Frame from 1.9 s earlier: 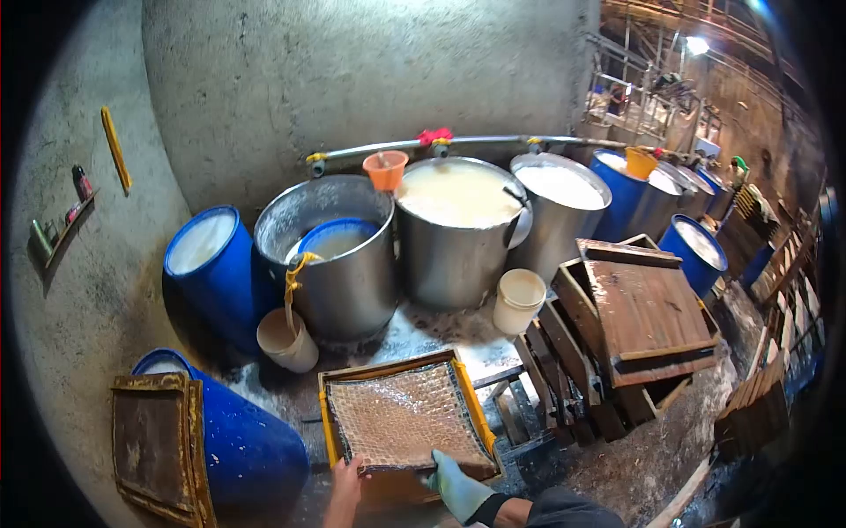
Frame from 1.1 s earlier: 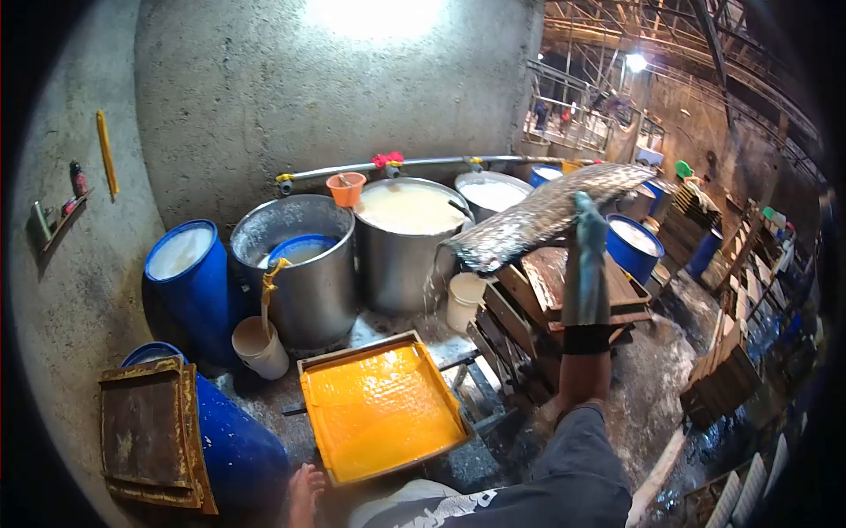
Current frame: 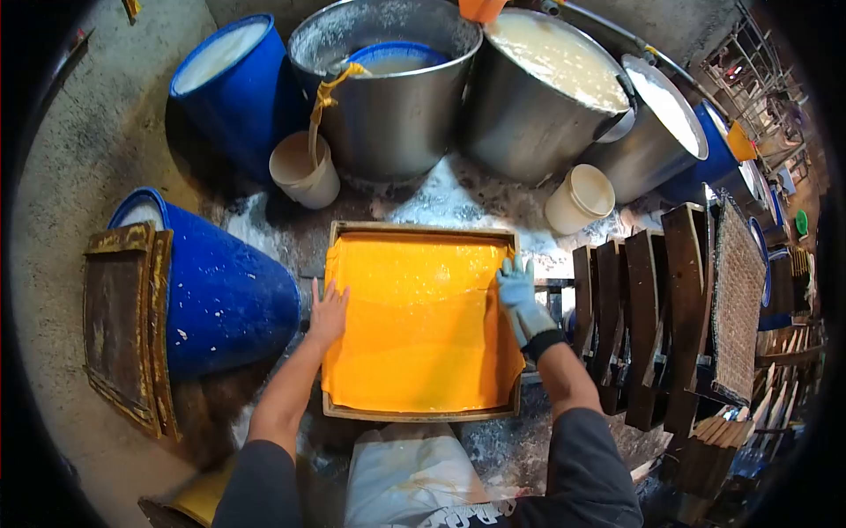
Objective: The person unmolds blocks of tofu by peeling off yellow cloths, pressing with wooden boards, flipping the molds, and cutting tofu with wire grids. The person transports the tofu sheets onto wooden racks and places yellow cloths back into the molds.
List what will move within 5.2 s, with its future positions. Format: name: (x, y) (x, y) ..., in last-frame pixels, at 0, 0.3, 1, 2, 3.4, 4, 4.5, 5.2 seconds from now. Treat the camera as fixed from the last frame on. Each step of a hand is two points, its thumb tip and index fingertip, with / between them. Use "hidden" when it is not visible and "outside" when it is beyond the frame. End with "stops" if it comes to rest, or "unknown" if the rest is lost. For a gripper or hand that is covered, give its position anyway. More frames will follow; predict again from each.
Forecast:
yellow cloth: (420, 321) (419, 331) (418, 304) (441, 205) (423, 229) stops
stained wooden pressing board: (122, 323) (122, 323) (122, 323) (122, 323) (128, 324) (132, 366) (165, 386) (415, 332)
left hand: (348, 312)/(345, 297) (339, 374)/(331, 370) (336, 353)/(336, 354) (330, 225)/(321, 212) (143, 419)/(160, 425) (167, 477)/(167, 467) (173, 494)/(181, 486) (310, 381)/(313, 395)
right hand: (500, 285)/(499, 278) (513, 381)/(516, 371) (398, 405)/(401, 405) (530, 252)/(531, 235) (366, 336)/(367, 324) (126, 323)/(121, 306) (191, 345)/(208, 338) (518, 371)/(518, 376)

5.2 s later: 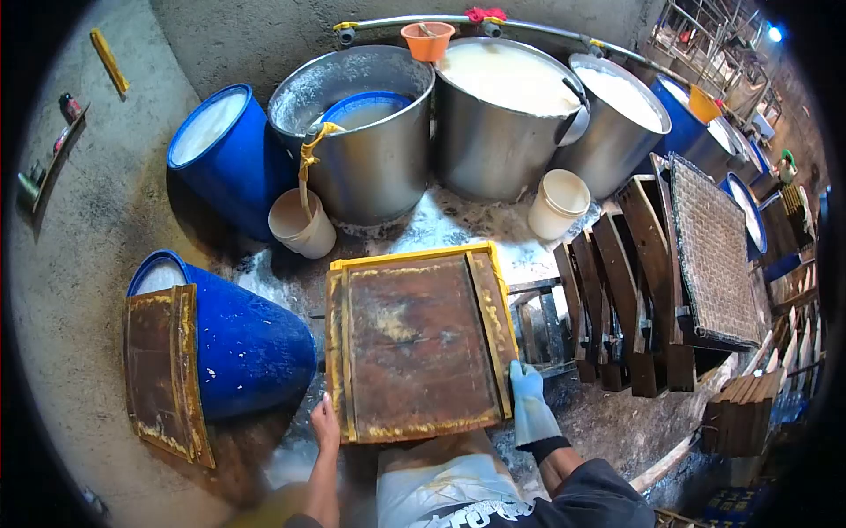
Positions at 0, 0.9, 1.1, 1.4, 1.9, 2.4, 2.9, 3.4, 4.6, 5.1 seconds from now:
yellow cloth: (412, 255) (412, 255) (412, 255) (412, 255) (412, 255) (480, 295) (466, 256) (471, 294) (400, 329) (388, 317)
stained wooden pressing board: (416, 346) (422, 333) (420, 330) (421, 333) (420, 331) (422, 341) (422, 341) (422, 341) (331, 348) hidden
wooden mold frame with tofu: (416, 337) (416, 337) (416, 337) (416, 337) (416, 337) (416, 337) (416, 337) (416, 337) (342, 351) (397, 333)
left hand: (327, 395)/(332, 408) (376, 307)/(353, 289) (378, 305)/(354, 286) (379, 304)/(355, 284) (381, 302)/(361, 284) (515, 280)/(515, 267) (439, 210)/(444, 213) (326, 348)/(312, 347) (269, 373)/(266, 368) (461, 416)/(419, 377)
right hand: (513, 363)/(515, 369) (461, 301)/(473, 275) (460, 298)/(472, 272) (460, 295)/(471, 271) (482, 307)/(490, 286) (513, 373)/(512, 368) (537, 391)/(536, 386) (536, 383)/(534, 378) (416, 362)/(443, 359) (447, 383)/(439, 360)

